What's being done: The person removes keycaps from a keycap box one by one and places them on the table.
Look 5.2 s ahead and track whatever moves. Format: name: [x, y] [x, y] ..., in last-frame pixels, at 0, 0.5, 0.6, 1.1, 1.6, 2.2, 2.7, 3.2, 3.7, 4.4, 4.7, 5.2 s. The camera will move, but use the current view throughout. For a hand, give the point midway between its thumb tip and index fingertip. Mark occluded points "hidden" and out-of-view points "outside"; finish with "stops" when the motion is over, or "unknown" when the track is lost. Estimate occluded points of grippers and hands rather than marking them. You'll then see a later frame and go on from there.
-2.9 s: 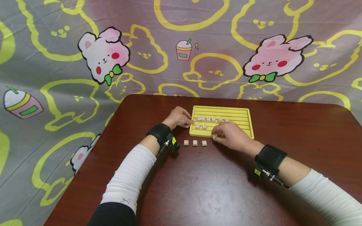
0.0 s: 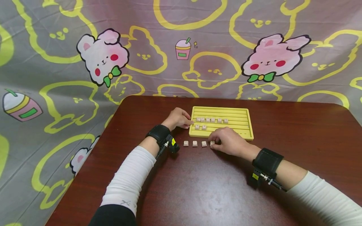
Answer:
right hand: [200, 143] [200, 143] [201, 143] [202, 137] [200, 129] [194, 126] [193, 126] [194, 129] [195, 128] [195, 127] [196, 127] [198, 128]

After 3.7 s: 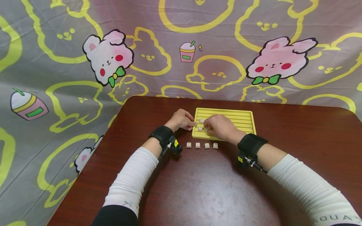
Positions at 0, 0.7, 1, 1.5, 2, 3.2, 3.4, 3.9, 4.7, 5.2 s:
small pale pink keycap: [206, 129] [208, 129] [209, 129] [211, 130] [213, 133] [221, 141] [222, 142] [224, 144] stops
right hand: [199, 130] [198, 129] [199, 129] [202, 130] [205, 133] [211, 140] [212, 141] [214, 144] stops

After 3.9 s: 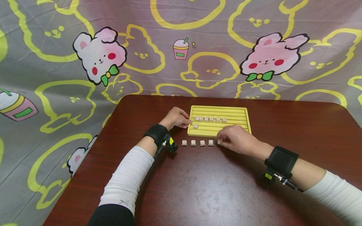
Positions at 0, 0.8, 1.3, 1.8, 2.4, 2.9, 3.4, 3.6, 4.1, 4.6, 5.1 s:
right hand: [209, 142] [209, 143] [209, 143] [208, 144] [207, 143] [207, 143] [207, 141] [206, 139] [199, 132] [192, 127] [187, 125]

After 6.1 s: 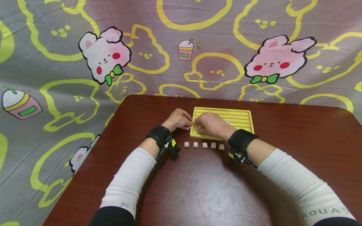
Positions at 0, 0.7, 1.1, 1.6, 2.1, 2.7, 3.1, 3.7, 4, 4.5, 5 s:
small pale pink keycap: [197, 128] [197, 128] [197, 128] [198, 127] [201, 127] [203, 128] [205, 129] [209, 132] [213, 134] [218, 138] [221, 141]
right hand: [188, 128] [188, 128] [189, 128] [189, 127] [192, 127] [193, 128] [195, 129] [199, 132] [202, 134] [208, 137] [210, 141]

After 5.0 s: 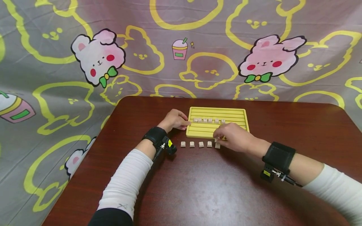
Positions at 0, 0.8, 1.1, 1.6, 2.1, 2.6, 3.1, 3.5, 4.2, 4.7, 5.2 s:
small pale pink keycap: [216, 140] [222, 144] [224, 145] [226, 146] stops
right hand: [206, 140] [213, 144] [214, 145] [215, 146] [215, 147] [215, 147] [215, 147] [214, 147] [215, 147] [220, 143] [220, 135]

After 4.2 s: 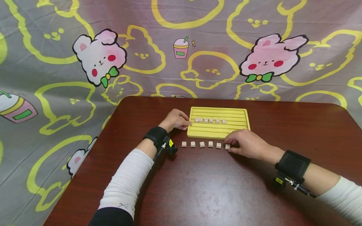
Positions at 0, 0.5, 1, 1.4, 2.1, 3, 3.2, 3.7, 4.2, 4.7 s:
right hand: [216, 147] [221, 143] [222, 134] [220, 129] [215, 122] stops

